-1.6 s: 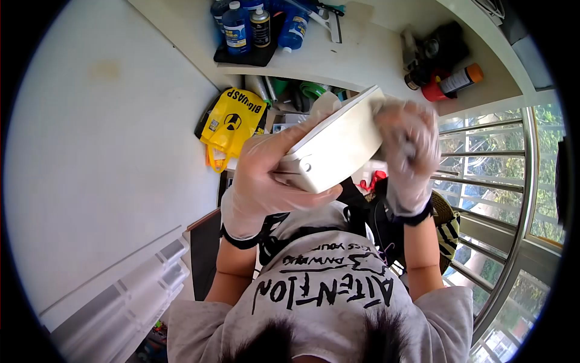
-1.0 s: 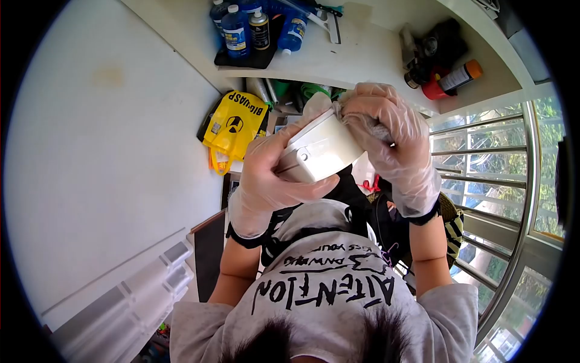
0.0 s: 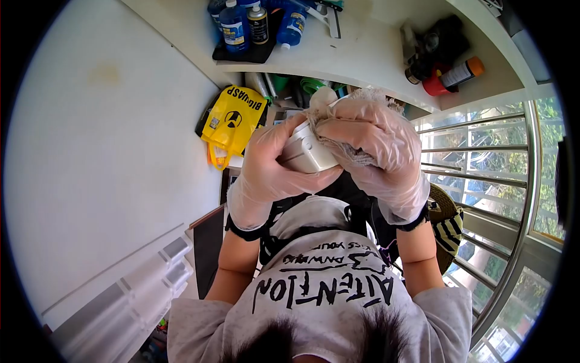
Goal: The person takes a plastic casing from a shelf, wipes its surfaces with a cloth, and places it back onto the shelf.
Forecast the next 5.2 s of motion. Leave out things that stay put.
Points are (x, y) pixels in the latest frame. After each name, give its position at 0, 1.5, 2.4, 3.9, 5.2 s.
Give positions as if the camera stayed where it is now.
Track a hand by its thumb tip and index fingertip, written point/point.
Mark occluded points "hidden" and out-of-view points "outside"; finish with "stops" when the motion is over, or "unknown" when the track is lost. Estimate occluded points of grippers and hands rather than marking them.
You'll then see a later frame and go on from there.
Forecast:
white plastic casing: (310, 147) (310, 122) (322, 131) (339, 70) (342, 77)
gray cleaning cloth: (343, 132) (357, 123) hidden (378, 62) (397, 49)
left hand: (337, 168)/(317, 119) (315, 152)/(297, 106) (285, 113)/(302, 113) (328, 53)/(324, 75) (301, 63)/(312, 78)
right hand: (337, 147)/(332, 128) (360, 100)/(359, 94) (346, 104)/(330, 99) (407, 50)/(387, 44) (433, 35)/(416, 27)

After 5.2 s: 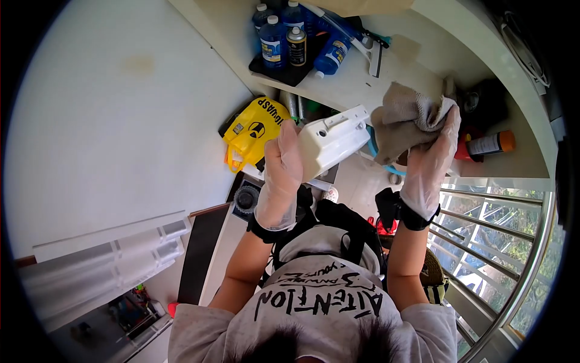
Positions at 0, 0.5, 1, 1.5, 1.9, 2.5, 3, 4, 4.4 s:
white plastic casing: (333, 142) (316, 150) (314, 143) (312, 106) (290, 117) (266, 99) (302, 99) (319, 104) (306, 119)
gray cleaning cloth: (406, 120) (365, 124) (385, 125) (308, 131) (390, 109) (380, 107) (337, 102) (327, 136) (339, 116)
left hand: (292, 122)/(306, 134) (263, 119)/(295, 119) (277, 120)/(302, 113) (277, 117)/(299, 101) (235, 103)/(264, 88) (203, 103)/(237, 70) (240, 94)/(286, 64) (252, 94)/(303, 68) (245, 101)/(292, 73)
right hand: (453, 110)/(437, 97) (360, 124)/(366, 121) (417, 120)/(406, 101) (312, 154)/(321, 123) (392, 100)/(386, 93) (377, 100)/(382, 85) (345, 123)/(341, 88) (326, 154)/(316, 141) (338, 130)/(327, 105)

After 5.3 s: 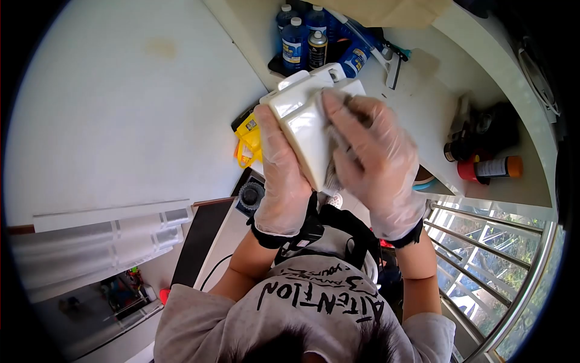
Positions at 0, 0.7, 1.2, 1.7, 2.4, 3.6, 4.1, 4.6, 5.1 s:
white plastic casing: (310, 125) (328, 132) (340, 127) (340, 136) (356, 150) (391, 128) (350, 119) (366, 144) (361, 200)
gray cleaning cloth: (344, 132) (411, 155) (434, 149) (429, 131) (452, 155) (396, 172) (412, 175) (353, 225) (352, 251)
left hand: (253, 108)/(305, 85) (268, 102)/(310, 88) (305, 127)/(327, 124) (338, 174)/(335, 144) (364, 157)/(359, 126) (353, 121)/(378, 115) (299, 87)/(338, 82) (302, 119)/(335, 103) (297, 187)/(356, 173)
right hand: (347, 136)/(336, 101) (430, 150)/(428, 131) (445, 153)/(450, 138) (431, 122)/(440, 109) (442, 159)/(460, 136) (390, 169)/(410, 151) (419, 169)/(419, 158) (366, 230)/(355, 176) (360, 231)/(373, 195)

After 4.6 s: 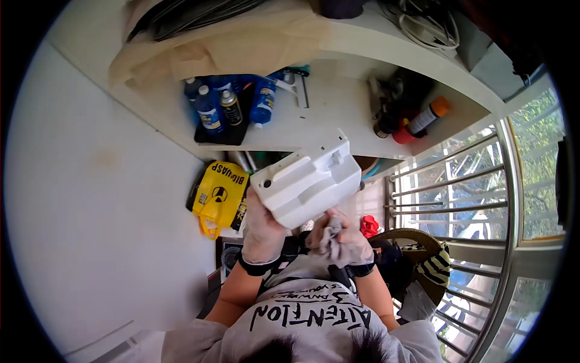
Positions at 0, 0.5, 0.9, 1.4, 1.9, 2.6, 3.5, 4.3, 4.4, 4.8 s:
white plastic casing: (306, 181) (324, 220) (338, 221) (309, 165) (332, 151) (376, 146) (357, 134) (360, 135) (360, 135) (358, 129)
gray cleaning cloth: (329, 240) (341, 258) (367, 258) (340, 206) (336, 199) (359, 169) (342, 156) (323, 197) (326, 196) (328, 190)
left hand: (253, 191)/(270, 166) (276, 241)/(310, 205) (313, 218)/(320, 196) (286, 175)/(326, 170) (302, 156)/(325, 150) (356, 151)/(360, 157) (344, 148)/(345, 147) (320, 186)/(321, 183) (323, 183)/(324, 181) (324, 179)/(325, 176)
right hand: (341, 239)/(310, 204) (338, 241)/(332, 209) (373, 240)/(356, 219) (368, 182)/(362, 175) (346, 173)/(350, 146) (393, 144)/(382, 142) (365, 126)/(363, 125) (365, 127)/(366, 125) (366, 128)/(368, 125) (351, 141)/(371, 125)

